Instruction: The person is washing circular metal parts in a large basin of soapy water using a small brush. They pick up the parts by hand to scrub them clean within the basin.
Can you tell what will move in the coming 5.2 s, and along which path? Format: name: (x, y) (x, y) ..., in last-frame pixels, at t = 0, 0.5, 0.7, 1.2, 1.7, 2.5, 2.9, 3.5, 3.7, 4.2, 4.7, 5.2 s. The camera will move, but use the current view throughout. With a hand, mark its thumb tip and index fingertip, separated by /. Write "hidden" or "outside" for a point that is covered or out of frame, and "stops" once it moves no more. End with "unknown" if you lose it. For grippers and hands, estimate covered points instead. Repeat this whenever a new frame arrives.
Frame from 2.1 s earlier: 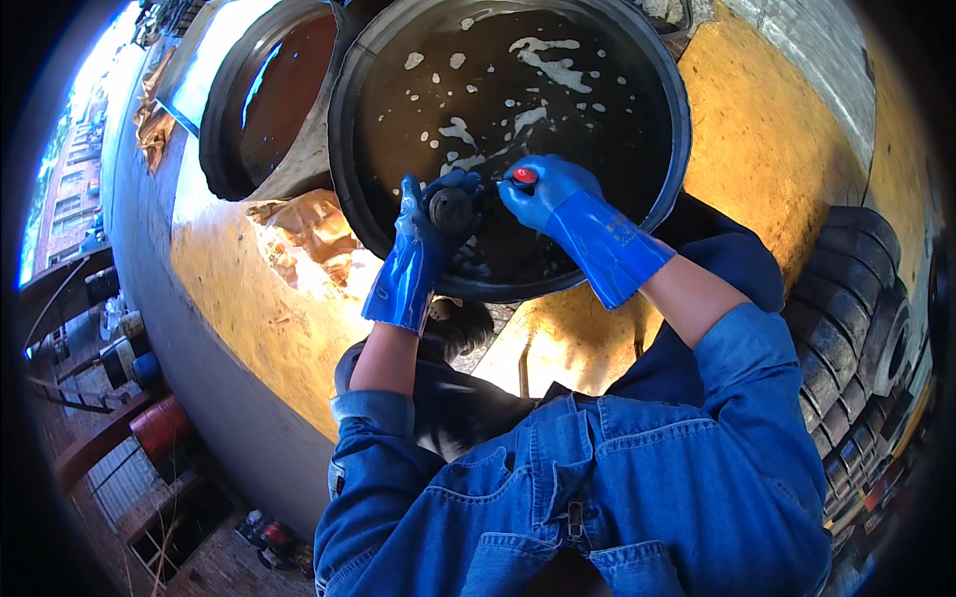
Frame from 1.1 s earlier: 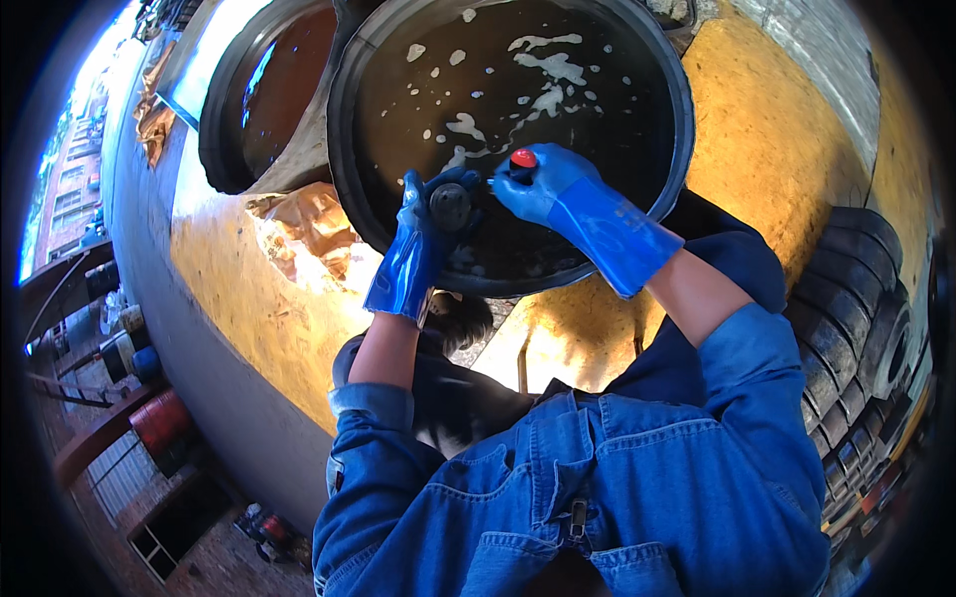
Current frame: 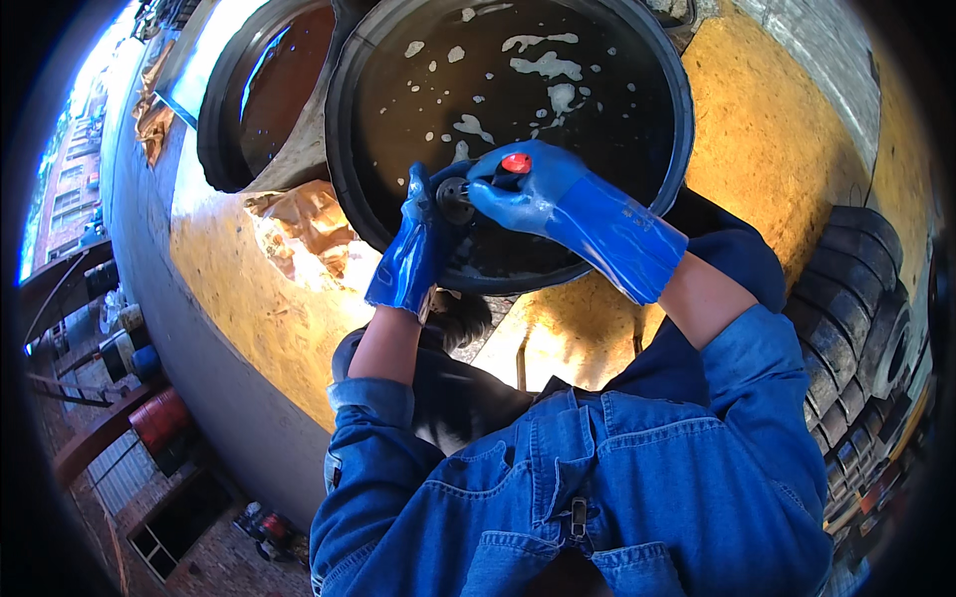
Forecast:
small brush with red-tipped black handle: (502, 179) (491, 181) (487, 190) (494, 184) (492, 185) (503, 181) (537, 170) (552, 122) (502, 166) (517, 157) (546, 235) (568, 223)
round perforated metal disc: (454, 200) (457, 199) (454, 197) (458, 200) (451, 198) (481, 189) (504, 199) (468, 187) (458, 189) (430, 188) (404, 178) (269, 248)
left hand: (417, 160)/(472, 161) (415, 161)/(469, 164) (414, 161)/(467, 163) (415, 160)/(467, 163) (410, 166)/(463, 166) (461, 158)/(492, 164) (483, 192)/(491, 185) (455, 187)/(458, 184) (454, 192)/(454, 185) (434, 185)/(428, 170) (409, 184)/(415, 158) (270, 252)/(269, 243)
right hand: (473, 198)/(479, 186) (482, 189)/(483, 180) (470, 202)/(470, 190) (487, 192)/(489, 184) (480, 197)/(474, 184) (514, 199)/(519, 187) (515, 199)/(522, 195) (518, 134)/(521, 143) (484, 170)/(479, 167) (507, 163)/(505, 154) (538, 236)/(531, 221) (553, 225)/(552, 210)

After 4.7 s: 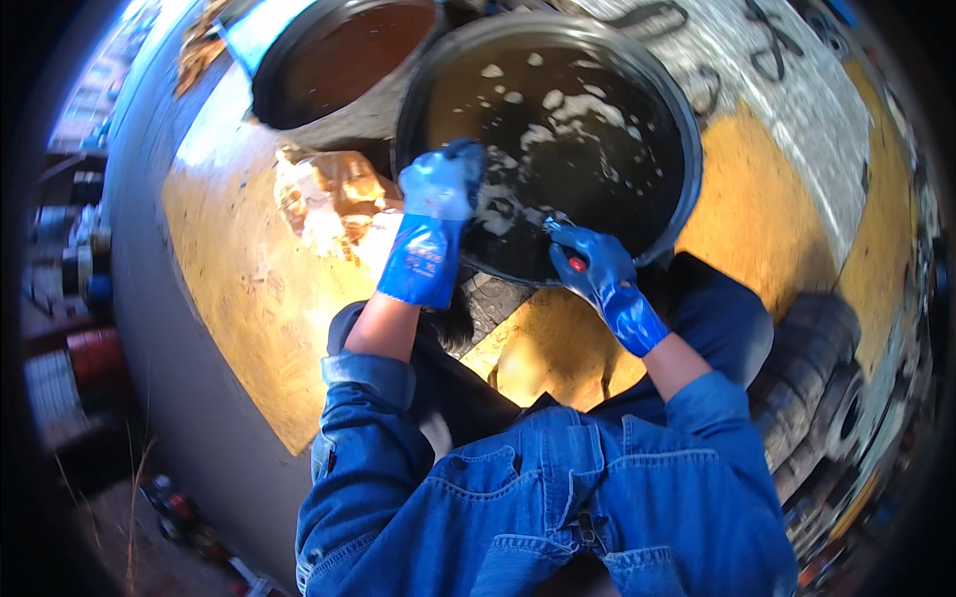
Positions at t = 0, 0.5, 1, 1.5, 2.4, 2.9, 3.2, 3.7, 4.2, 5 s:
small brush with red-tipped black handle: (568, 251) (584, 249) (573, 251) (575, 207) (635, 144) (621, 156) (609, 156) (600, 155) (568, 165) (544, 185)
round perforated metal disc: (466, 164) (299, 188) (319, 200) hidden hidden hidden hidden hidden hidden hidden
left hand: (469, 171)/(481, 151) (298, 192)/(300, 183) (318, 192)/(323, 184) (539, 214)/(532, 207) (545, 236)/(548, 225) (516, 211)/(517, 209) (512, 213)/(510, 214) (500, 207)/(502, 198) (484, 198)/(486, 186) (490, 183)/(508, 188)
right hand: (561, 249)/(558, 236) (571, 247)/(572, 235) (568, 250)/(565, 246) (572, 214)/(578, 217) (633, 147)/(633, 155) (614, 162)/(612, 163) (609, 165)/(608, 167) (575, 166)/(576, 172) (543, 172)/(544, 177) (529, 183)/(530, 182)

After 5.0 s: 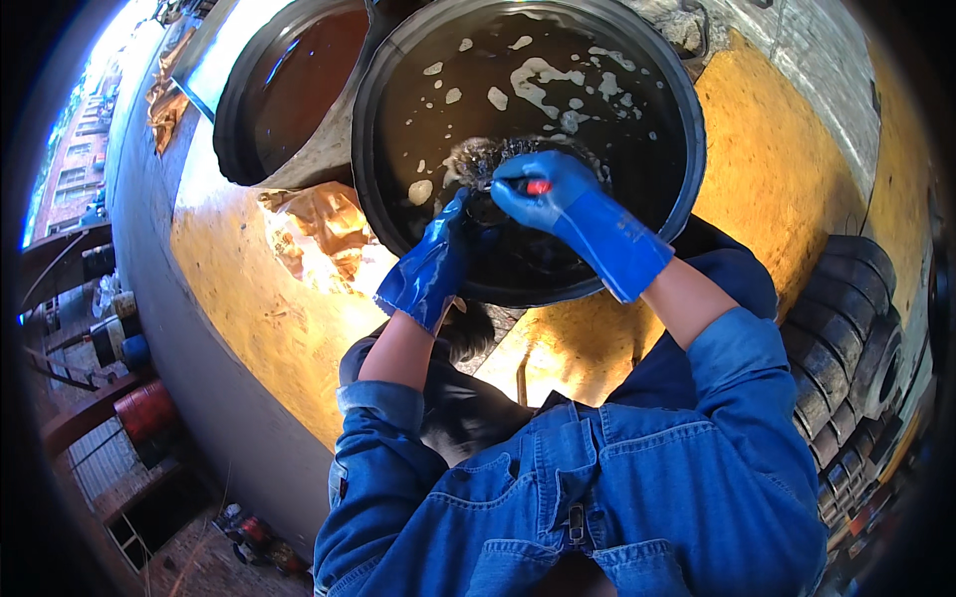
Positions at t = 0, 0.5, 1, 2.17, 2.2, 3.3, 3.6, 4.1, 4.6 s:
small brush with red-tipped black handle: (517, 187) (538, 196) (544, 178) (579, 168) (577, 168) (531, 197) (544, 175) (530, 182) (539, 201)
round perforated metal disc: (481, 206) (474, 199) (473, 202) (466, 216) (464, 218) (476, 215) (481, 218) (478, 214) (450, 184)
left hand: (464, 191)/(487, 189) (456, 194)/(476, 188) (457, 194)/(476, 186) (442, 176)/(477, 171) (440, 178)/(476, 172) (448, 178)/(489, 180) (445, 174)/(495, 180) (441, 177)/(488, 183) (460, 182)/(467, 161)
right hand: (499, 190)/(502, 185) (529, 208)/(534, 204) (514, 189)/(509, 180) (542, 166)/(535, 167) (537, 172)/(530, 171) (499, 210)/(491, 204) (506, 185)/(501, 177) (505, 183)/(505, 187) (519, 201)/(520, 192)

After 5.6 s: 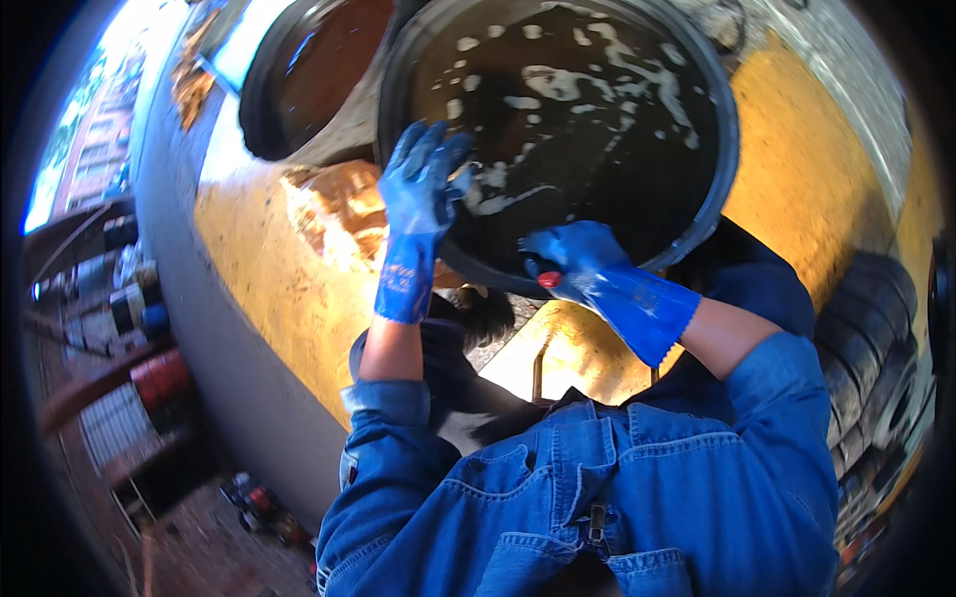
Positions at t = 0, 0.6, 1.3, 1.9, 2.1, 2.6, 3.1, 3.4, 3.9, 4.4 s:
small brush with red-tipped black handle: (541, 269) (548, 259) (616, 114) (604, 119) (598, 121) (586, 142) (579, 150) (562, 161) (534, 161) (529, 177)
round perforated metal disc: (447, 182) (293, 230) hidden hidden hidden hidden hidden hidden hidden hidden
left hand: (462, 166)/(468, 140) (287, 225)/(298, 218) (506, 199)/(483, 142) (473, 200)/(466, 182) (473, 202)/(467, 182) (486, 203)/(484, 192) (482, 199)/(480, 196) (476, 208)/(473, 202) (484, 210)/(488, 198) (495, 203)/(497, 190)
right hand: (541, 265)/(533, 252) (540, 261)/(535, 250) (588, 117)/(593, 127) (587, 122)/(593, 136) (585, 127)/(590, 140) (578, 150)/(581, 158) (577, 167)/(584, 171) (567, 173)/(571, 176) (522, 178)/(528, 190) (519, 185)/(525, 190)

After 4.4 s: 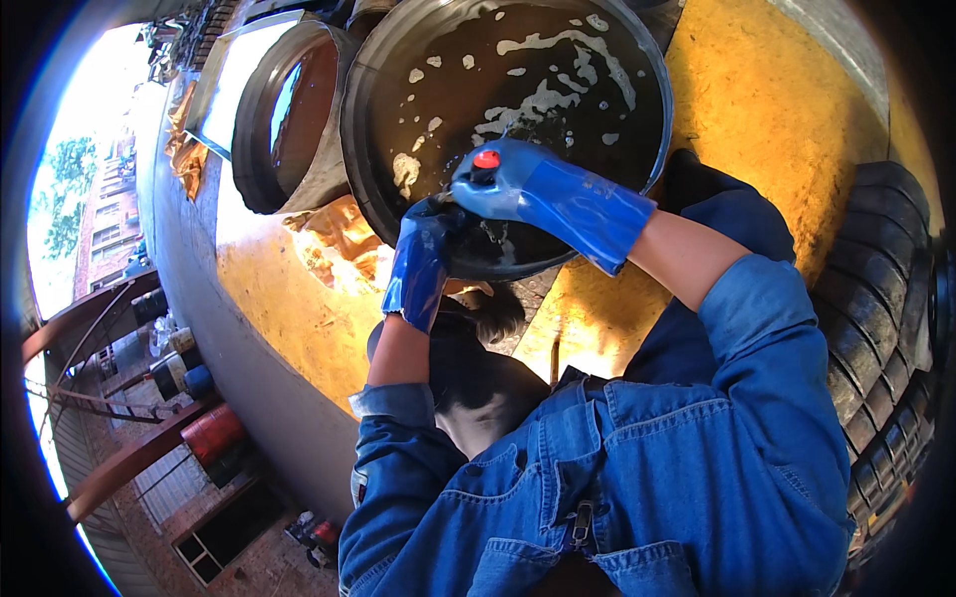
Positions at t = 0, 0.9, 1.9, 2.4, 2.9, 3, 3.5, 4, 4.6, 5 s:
small brush with red-tipped black handle: (480, 173) (495, 211) (524, 143) (545, 148) (508, 178) (508, 210) (514, 190) (503, 197) (536, 163) (504, 165)
round perforated metal disc: (450, 213) (476, 197) (471, 194) (458, 205) (466, 209) (477, 206) stops
left hand: (464, 205)/(465, 192) (459, 184)/(482, 178) (448, 174)/(473, 172) (452, 186)/(472, 160) (454, 183)/(481, 171) (453, 178)/(484, 167) (441, 175)/(483, 172) (440, 174)/(489, 174) (433, 175)/(484, 170) (432, 170)/(485, 170)
right hand: (471, 183)/(480, 186) (485, 212)/(481, 202) (495, 152)/(495, 161) (523, 163)/(522, 163) (493, 196)/(485, 188) (490, 216)/(480, 209) (497, 208)/(492, 202) (483, 211)/(479, 205) (511, 173)/(521, 174) (476, 184)/(485, 188)

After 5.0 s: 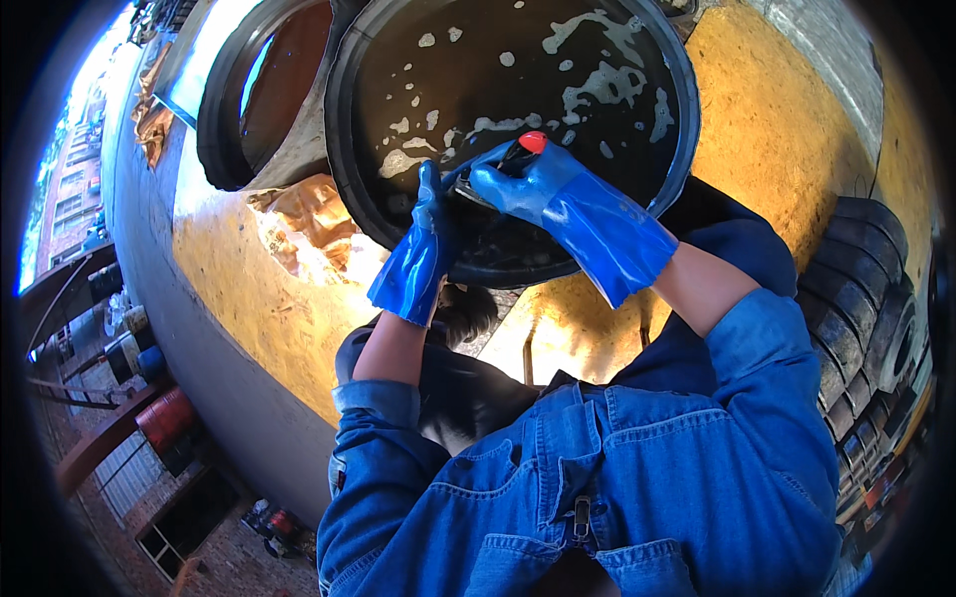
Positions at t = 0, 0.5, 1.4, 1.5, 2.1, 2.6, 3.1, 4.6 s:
small brush with red-tipped black handle: (509, 161) (522, 142) (502, 156) (500, 159) (496, 150) (523, 149) (497, 162) (509, 169)
round perforated metal disc: (463, 199) (455, 190) (453, 187) (451, 185) (453, 186) (441, 189) (449, 185) (486, 180)
left hand: (423, 157)/(478, 161) (426, 154)/(467, 156) (425, 158)/(461, 150) (427, 158)/(461, 149) (434, 159)/(462, 155) (425, 161)/(453, 149) (425, 162)/(461, 152) (480, 174)/(489, 164)
right hand: (477, 179)/(484, 184) (486, 147)/(489, 152) (475, 167)/(485, 166) (480, 168)/(492, 168) (477, 165)/(488, 169) (505, 165)/(515, 170) (476, 175)/(487, 171) (508, 198)/(509, 190)

